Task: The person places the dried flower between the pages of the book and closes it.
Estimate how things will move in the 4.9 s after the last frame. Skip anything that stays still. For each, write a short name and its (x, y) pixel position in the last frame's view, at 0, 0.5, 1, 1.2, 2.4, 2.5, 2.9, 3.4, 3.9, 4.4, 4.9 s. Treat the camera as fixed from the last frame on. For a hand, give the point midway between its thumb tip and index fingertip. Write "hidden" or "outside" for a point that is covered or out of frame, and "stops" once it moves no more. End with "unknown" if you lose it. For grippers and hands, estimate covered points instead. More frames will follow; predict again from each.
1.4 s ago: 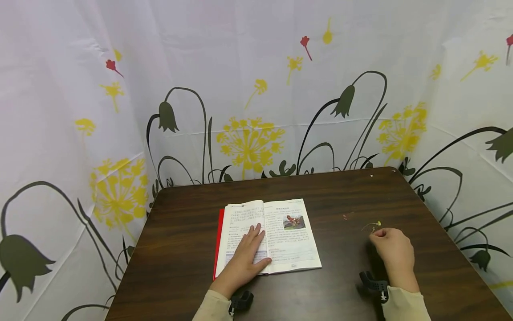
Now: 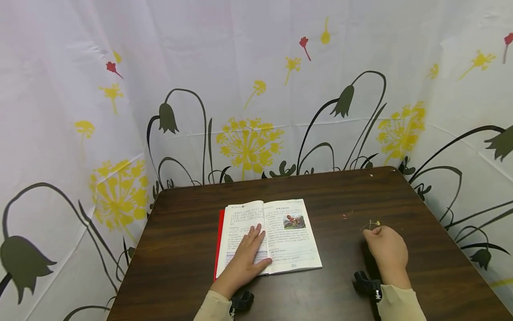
dried sprig with small bud: (370, 225) (351, 220) (298, 223) (282, 226) (270, 233) stops
right hand: (356, 234) (340, 230) (290, 231) (274, 233) (267, 236) (268, 236) (272, 248) (289, 252) (288, 254) (288, 250) (291, 229)

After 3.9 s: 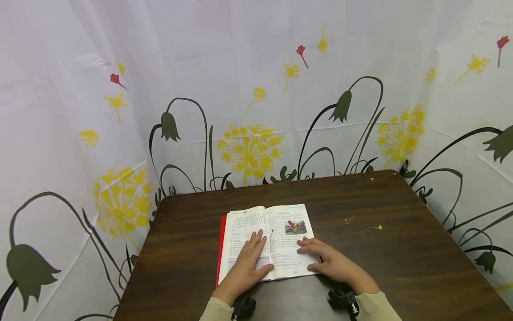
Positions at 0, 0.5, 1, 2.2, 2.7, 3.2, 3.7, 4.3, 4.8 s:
left hand: (260, 249) (260, 249) (260, 250) (244, 241) (229, 228) (220, 233) (263, 251) (262, 254) unknown
right hand: (290, 259) (290, 255) (293, 234) (268, 251) (260, 277) (259, 277) (262, 270) (278, 250) (355, 226)

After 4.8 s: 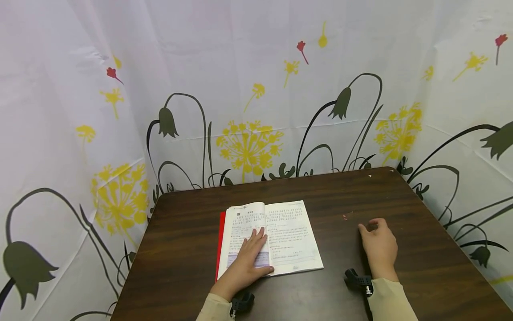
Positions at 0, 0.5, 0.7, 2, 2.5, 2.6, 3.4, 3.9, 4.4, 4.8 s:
yellow dried flower: (372, 222) (370, 221) (370, 221) (346, 217) (280, 216) (275, 223) (270, 230) stops
right hand: (354, 222) (355, 226) (356, 230) (337, 228) (273, 229) (269, 232) (267, 234) (267, 235) (288, 250) (297, 252)

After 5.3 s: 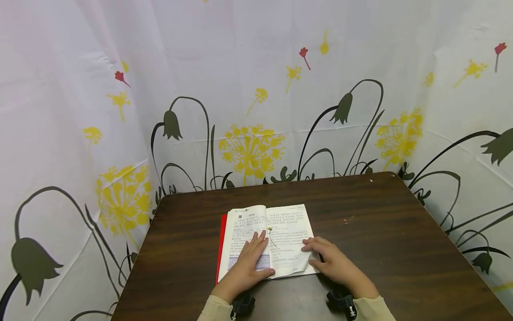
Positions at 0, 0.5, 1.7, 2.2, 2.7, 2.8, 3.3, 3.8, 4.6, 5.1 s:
right hand: (294, 254) (292, 237) (285, 233) (267, 255) (259, 273) (258, 274) (260, 271) (261, 268) (304, 226) (340, 218)

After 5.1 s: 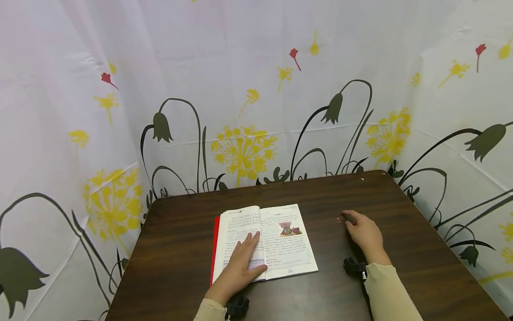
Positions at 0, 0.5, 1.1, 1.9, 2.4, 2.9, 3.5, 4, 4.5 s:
red-covered book: (263, 243) (263, 243) (263, 243) (263, 243) (263, 243) (265, 242) (268, 240) (286, 241) hidden
small pink dried flower: (340, 219) (341, 219) (341, 215) (268, 237) (270, 235) (269, 238) (269, 238) hidden hidden
left hand: (254, 248) (254, 248) (253, 249) (251, 249) (208, 240) (217, 235) (216, 225) (267, 262) unknown
right hand: (333, 216) (335, 222) (332, 219) (266, 234) (266, 237) (264, 232) (268, 228) (296, 229) unknown

